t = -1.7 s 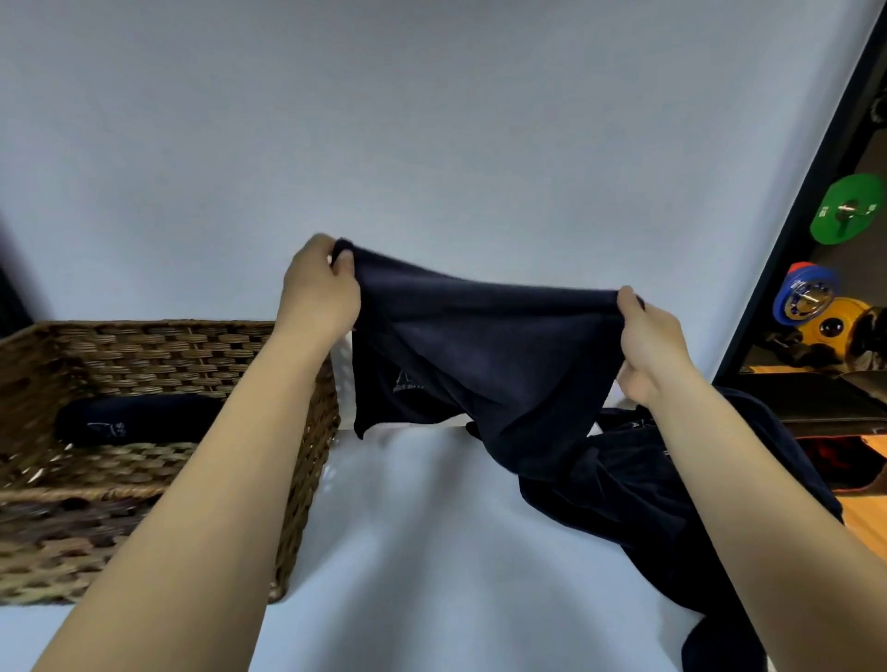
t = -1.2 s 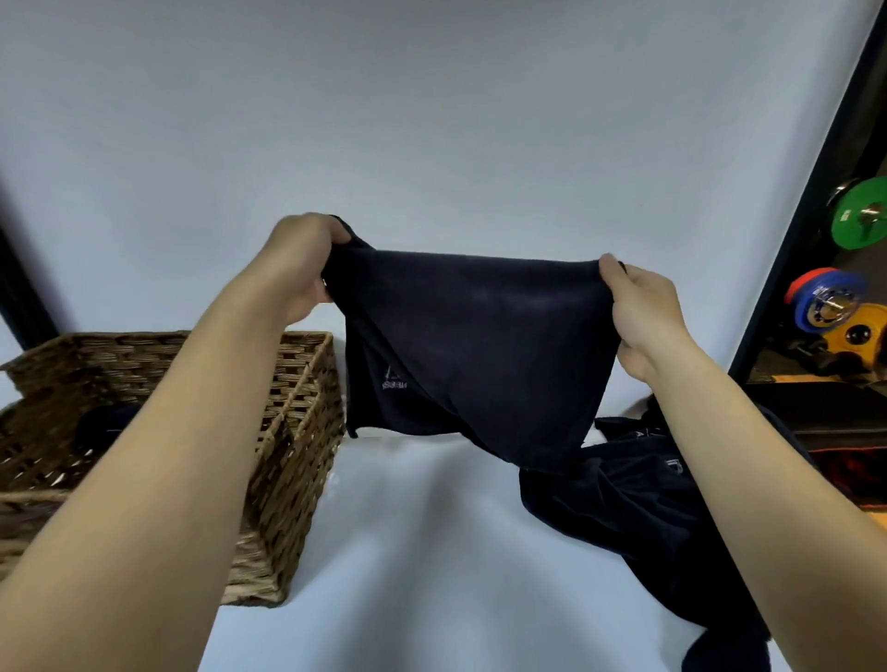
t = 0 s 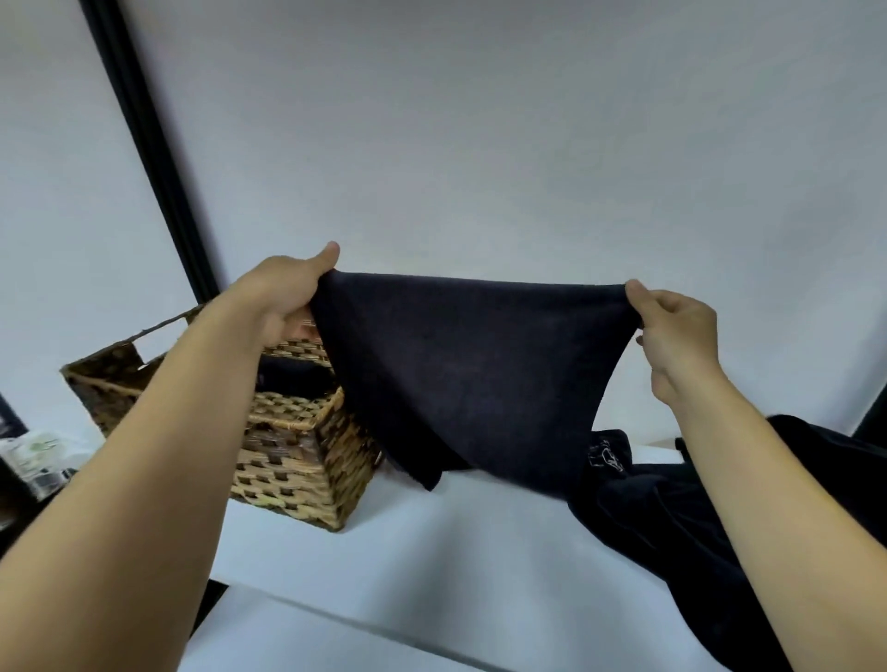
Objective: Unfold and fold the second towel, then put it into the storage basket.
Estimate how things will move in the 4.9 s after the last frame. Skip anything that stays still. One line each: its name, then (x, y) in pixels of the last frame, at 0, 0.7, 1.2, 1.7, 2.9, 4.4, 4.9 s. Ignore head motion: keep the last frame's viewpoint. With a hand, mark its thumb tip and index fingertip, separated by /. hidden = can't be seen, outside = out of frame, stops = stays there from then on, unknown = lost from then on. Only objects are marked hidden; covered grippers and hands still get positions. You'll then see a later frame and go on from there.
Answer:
navy towel with white logo: (478, 374) (392, 426) (389, 528) (521, 511) (514, 528) (548, 588) (513, 576)
left hand: (340, 245)/(344, 287) (196, 213)/(218, 260) (183, 257)/(230, 335) (379, 325)/(390, 316) (372, 314)/(362, 326) (534, 473)/(534, 420) (521, 396)/(513, 404)
right hand: (629, 283)/(616, 311) (632, 220)/(608, 247) (692, 334)/(670, 308) (663, 355)/(682, 336) (761, 376)/(740, 384) (630, 446)/(613, 433) (562, 516)/(565, 489)

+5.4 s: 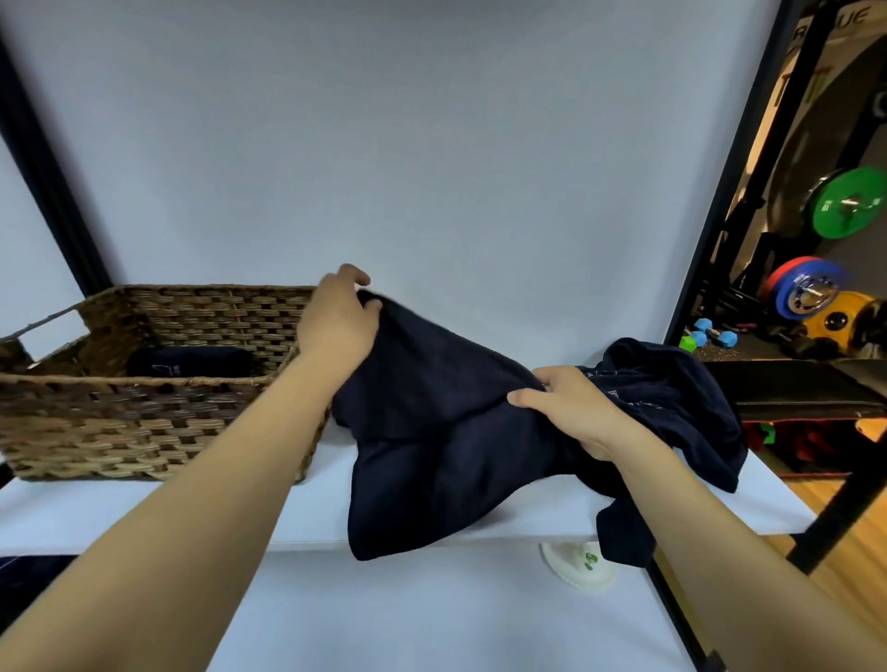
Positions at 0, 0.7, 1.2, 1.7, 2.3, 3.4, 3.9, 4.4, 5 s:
navy towel with white logo: (443, 423) (461, 452) (456, 456) (464, 465) (451, 462) (430, 468) (411, 457) (367, 414) (364, 397)
left hand: (376, 295)/(364, 284) (470, 374)/(472, 385) (466, 355)/(466, 391) (477, 364)/(485, 379) (455, 368)/(470, 365) (443, 388)/(450, 368) (393, 346)/(403, 354) (275, 264)/(277, 270) (187, 238)/(186, 245)
right hand: (508, 397)/(512, 403) (513, 367)/(486, 374) (504, 377)/(487, 372) (500, 350)/(519, 373) (475, 360)/(468, 368) (446, 369)/(462, 384) (454, 423)/(472, 430) (504, 426)/(501, 433) (531, 301)/(540, 297)

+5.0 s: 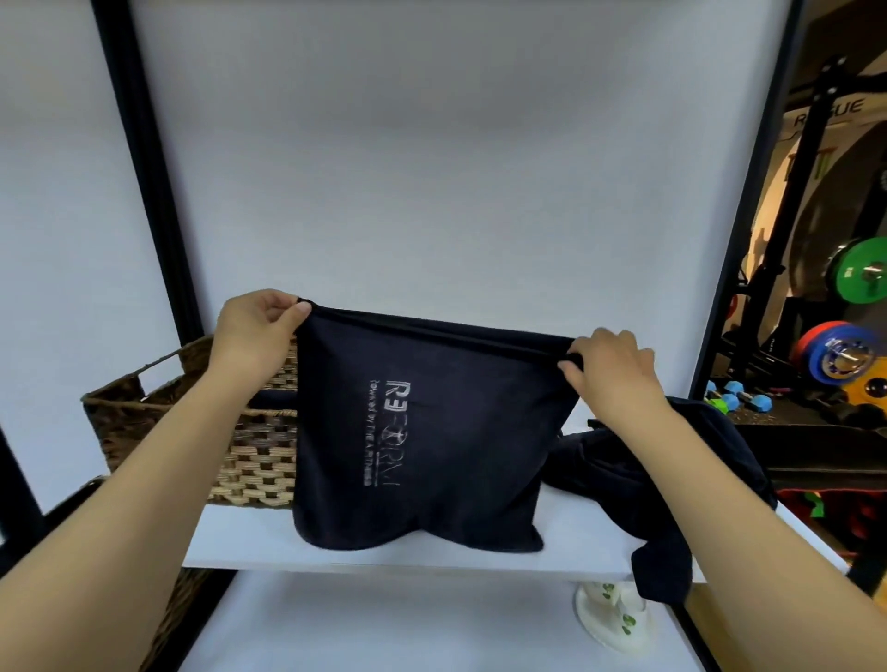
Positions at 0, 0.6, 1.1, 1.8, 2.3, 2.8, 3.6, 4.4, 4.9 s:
navy towel with white logo: (427, 430) (441, 392) (445, 422) (491, 411) (509, 332) (510, 476) (504, 479) (474, 488) (452, 477)
left hand: (305, 300)/(304, 305) (289, 256)/(285, 262) (281, 274)/(278, 280) (319, 261)/(319, 264) (376, 253)/(374, 258) (378, 544)/(393, 540) (374, 554)/(382, 547) (418, 529)/(432, 521) (427, 518)/(442, 503)
right hand: (565, 354)/(572, 351) (599, 301)/(618, 306) (630, 316)/(642, 318) (678, 278)/(674, 276) (655, 263)/(649, 266) (641, 506)/(645, 500) (648, 507)/(646, 513) (500, 476)/(490, 466) (450, 522)/(447, 520)

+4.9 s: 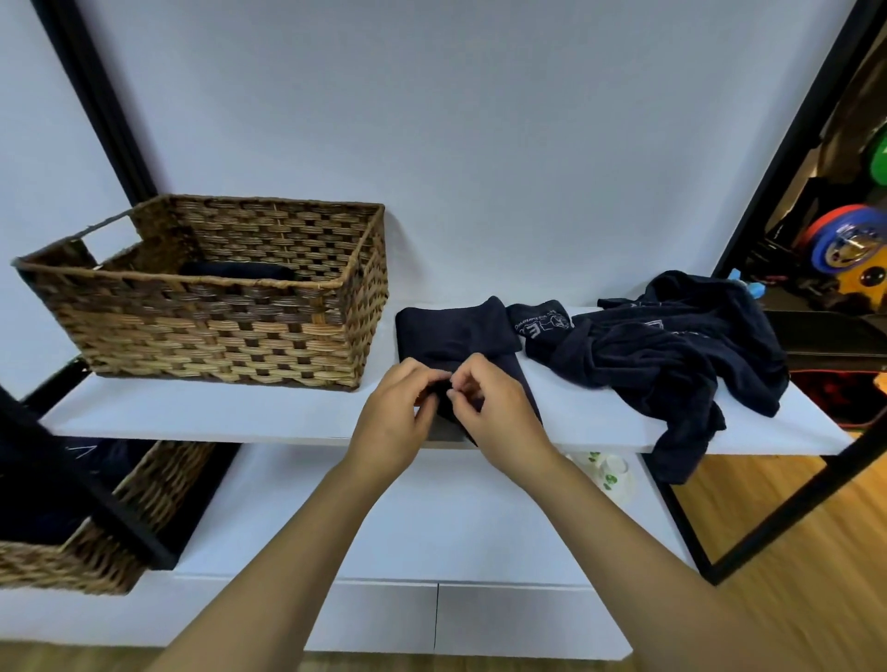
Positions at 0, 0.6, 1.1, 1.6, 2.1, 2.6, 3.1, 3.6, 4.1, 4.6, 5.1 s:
navy towel with white logo: (460, 353) (468, 363) (477, 323) (453, 339) (466, 323) (483, 270) (464, 338) (462, 372) (466, 363) stops
left hand: (433, 394)/(449, 380) (423, 376)/(434, 365) (401, 243)/(402, 241) (358, 144)/(358, 148) (348, 155)/(350, 159) (407, 120)/(412, 113) (398, 380)/(419, 368) (447, 476)/(447, 423) (426, 422)/(418, 419) (410, 404)/(414, 408) (448, 402)/(461, 386)
right hand: (458, 398)/(456, 396) (537, 430)/(558, 443) (561, 280)/(580, 287) (562, 171)/(593, 192) (584, 170)/(588, 160) (573, 123)/(575, 130) (532, 387)/(519, 375) (505, 462)/(500, 411) (525, 419)/(531, 428) (516, 403)/(528, 423) (505, 394)/(526, 398)

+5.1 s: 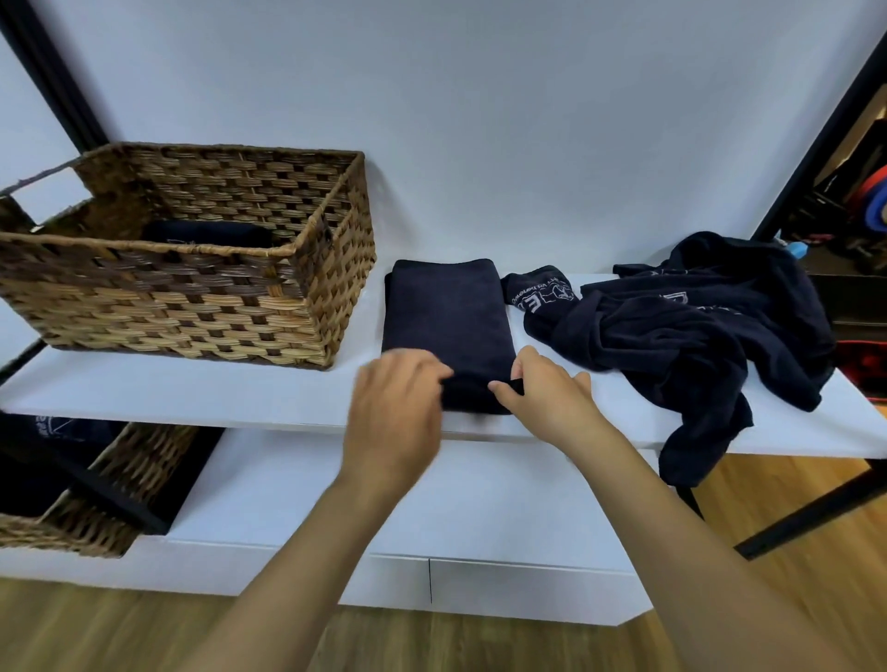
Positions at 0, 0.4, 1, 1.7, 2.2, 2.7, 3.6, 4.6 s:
navy towel with white logo: (448, 337) (447, 335) (449, 334) (445, 339) (439, 339) (438, 347) (436, 350) (433, 354)
left hand: (426, 388)/(442, 370) (460, 432)/(477, 402) (413, 404)/(422, 377) (410, 389)/(436, 378) (425, 409)/(428, 376) (418, 363)/(408, 387) (421, 366)/(412, 379) (431, 349)/(413, 372)
right hand: (496, 377)/(521, 382) (461, 394)/(446, 367) (500, 405)/(507, 387) (501, 376)/(510, 369) (482, 405)/(474, 367) (486, 365)/(501, 384) (468, 365)/(478, 375) (455, 345)/(468, 360)

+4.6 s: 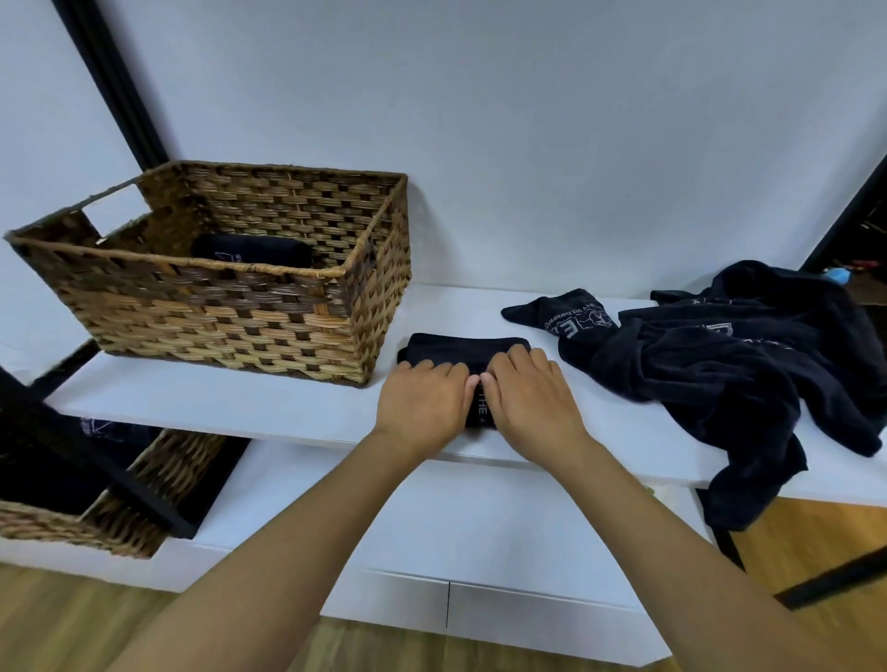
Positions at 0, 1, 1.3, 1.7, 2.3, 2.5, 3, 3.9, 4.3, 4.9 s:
navy towel with white logo: (468, 378) (475, 378) (476, 381) (476, 380) (482, 379) (486, 382) (485, 385) (372, 147) (286, 166) (334, 239)
left hand: (467, 373)/(447, 395) (462, 352)/(446, 380) (460, 345)/(445, 370) (461, 351)/(445, 373) (464, 359)/(449, 374) (471, 349)/(447, 375) (493, 355)/(475, 400) (340, 188)/(346, 84) (267, 193)/(275, 150) (317, 252)/(327, 230)
right hand: (491, 370)/(503, 385) (489, 384)/(505, 388) (490, 361)/(505, 383) (487, 348)/(502, 368) (495, 334)/(507, 361) (497, 342)/(506, 363) (511, 366)/(505, 375) (353, 179)/(343, 117) (293, 188)/(300, 148) (337, 253)/(365, 241)

